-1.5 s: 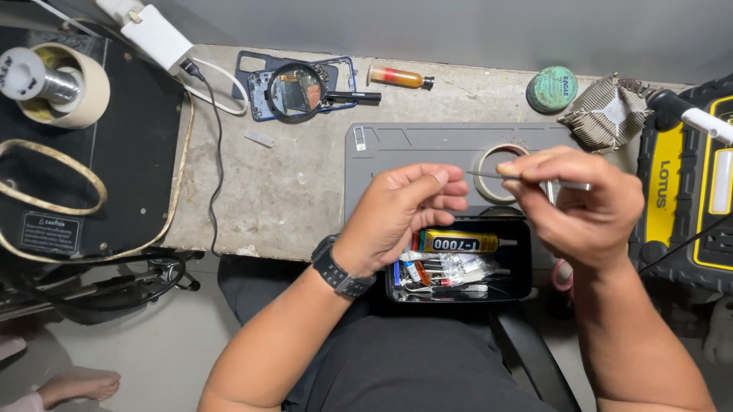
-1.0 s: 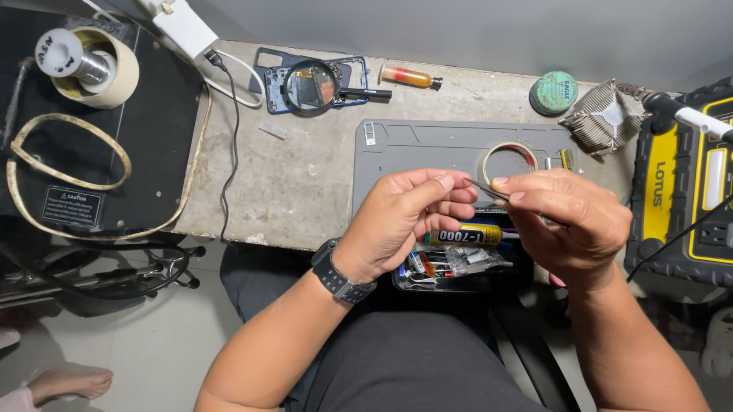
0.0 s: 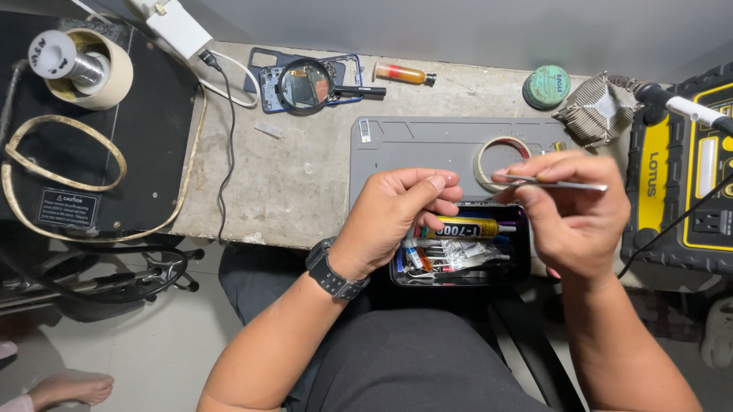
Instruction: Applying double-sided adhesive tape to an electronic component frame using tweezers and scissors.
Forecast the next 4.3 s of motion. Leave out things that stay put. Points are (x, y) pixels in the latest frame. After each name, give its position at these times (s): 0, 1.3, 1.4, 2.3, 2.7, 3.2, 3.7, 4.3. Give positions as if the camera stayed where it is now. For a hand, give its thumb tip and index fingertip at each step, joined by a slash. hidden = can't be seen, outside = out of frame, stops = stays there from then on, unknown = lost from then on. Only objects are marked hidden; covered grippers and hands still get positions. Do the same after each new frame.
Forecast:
silver fine-tip tweezers: (550, 184) (529, 201) (530, 202) (524, 208) (525, 207) (526, 203) (525, 203) (524, 219)
left hand: (443, 181)/(458, 181) (462, 210)/(475, 214) (465, 209)/(478, 214) (469, 212)/(480, 211) (469, 208)/(481, 208) (469, 206)/(481, 206) (470, 206)/(480, 206) (466, 202)/(478, 198)
right hand: (523, 186)/(548, 178) (500, 214)/(508, 199) (499, 213)/(510, 199) (494, 214)/(505, 204) (494, 212)/(505, 202) (495, 209)/(507, 200) (497, 208)/(507, 199) (485, 209)/(495, 208)

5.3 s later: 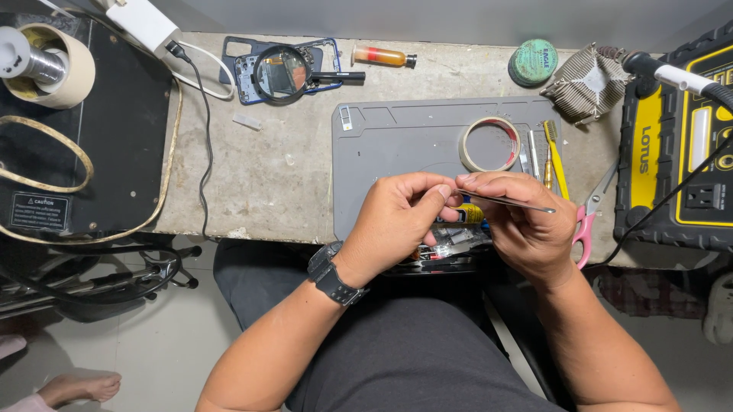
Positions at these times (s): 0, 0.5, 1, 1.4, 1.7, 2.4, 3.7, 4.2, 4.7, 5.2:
silver fine-tip tweezers: (505, 201) (505, 201) (505, 201) (505, 200) (505, 200) (496, 186) (479, 152) (475, 159) (467, 163) (466, 164)
black phone screen frame: hidden hidden hidden hidden hidden (448, 189) (447, 162) (446, 158) stops
left hand: (444, 190)/(459, 186) (443, 191)/(459, 187) (445, 189)/(459, 185) (445, 189)/(460, 186) (445, 188)/(459, 185) (423, 185)/(434, 167) (421, 161)/(428, 155) (424, 154)/(431, 154) (417, 156)/(426, 154) (418, 150)/(428, 150)
right hand: (470, 194)/(478, 191) (468, 193)/(478, 192) (469, 193)/(479, 192) (471, 193)/(479, 191) (469, 192)/(478, 191) (472, 185)/(475, 179) (473, 157)/(471, 149) (474, 158)/(463, 157) (465, 168)/(459, 167) (462, 169)/(457, 170)

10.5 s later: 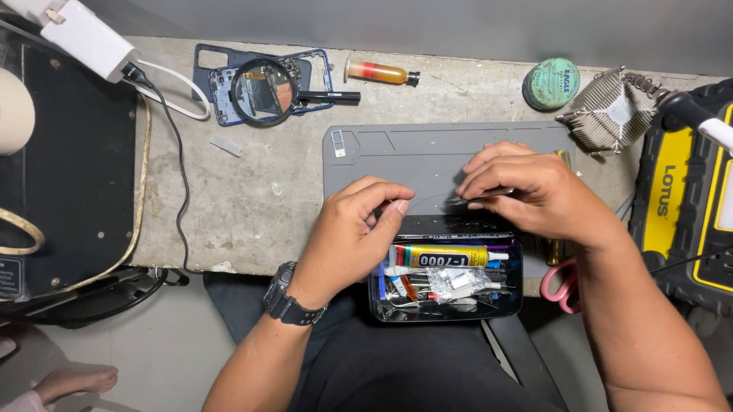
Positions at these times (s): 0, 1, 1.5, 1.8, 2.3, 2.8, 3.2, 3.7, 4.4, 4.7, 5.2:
silver fine-tip tweezers: (483, 195) (462, 190) (460, 192) (459, 195) (460, 193) (460, 192) (462, 191) (493, 183) (507, 199) (515, 207) (590, 187)
left hand: (402, 205)/(415, 198) (351, 202)/(363, 194) (353, 199)/(364, 191) (354, 198)/(365, 192) (355, 198)/(366, 192) (355, 197)/(367, 191) (356, 196)/(367, 191) (407, 177)/(422, 175) (433, 193)/(461, 210) (427, 200)/(456, 214) (418, 235)/(437, 237)
right hand: (474, 202)/(466, 199) (447, 202)/(447, 197) (447, 202)/(444, 201) (447, 201)/(444, 201) (447, 201)/(443, 200) (448, 200)/(443, 199) (450, 199)/(445, 198) (484, 184)/(477, 191) (512, 196)/(489, 208) (489, 210)/(489, 213) (568, 201)/(576, 199)

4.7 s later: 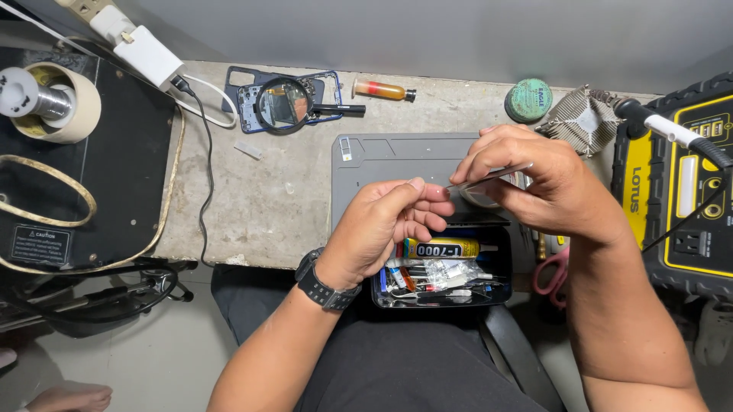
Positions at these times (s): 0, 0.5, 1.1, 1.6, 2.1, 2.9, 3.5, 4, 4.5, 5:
silver fine-tip tweezers: (491, 175) (559, 171) (505, 167) (493, 168) stops
long dark steel tweezers: hidden hidden hidden (522, 195) (549, 200) (475, 217) (462, 224) stops
left hand: (421, 183)/(447, 198) (415, 214)/(432, 220) (407, 242)/(424, 240) (425, 239)/(441, 240) (424, 238)/(439, 237) (402, 238)/(408, 226) (395, 238)/(404, 225) stops
right hand: (472, 183)/(471, 183) (543, 186)/(548, 183) (509, 194)/(511, 182) (519, 225)/(536, 216) (550, 220)/(555, 207) (444, 227)/(461, 210) (430, 231)/(447, 221) stops

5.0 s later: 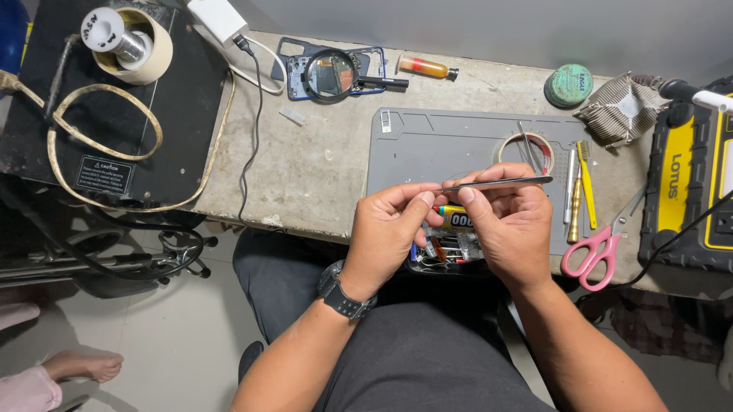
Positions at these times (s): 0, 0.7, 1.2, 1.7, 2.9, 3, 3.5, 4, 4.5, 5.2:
long dark steel tweezers: (498, 183) (549, 214) (506, 207) (503, 205) (496, 200) stops
left hand: (429, 196)/(440, 184) (426, 198)/(437, 187) (460, 205)/(468, 183) (466, 205)/(479, 174) (477, 196)/(485, 168) (476, 196)/(485, 169) (476, 196)/(486, 170) (475, 196)/(485, 171) (476, 196)/(486, 172) (477, 189)/(487, 171)
right hand: (466, 189)/(484, 180) (505, 203)/(528, 203) (512, 230)/(507, 230) (513, 234)/(505, 233) (507, 225)/(500, 226) stops

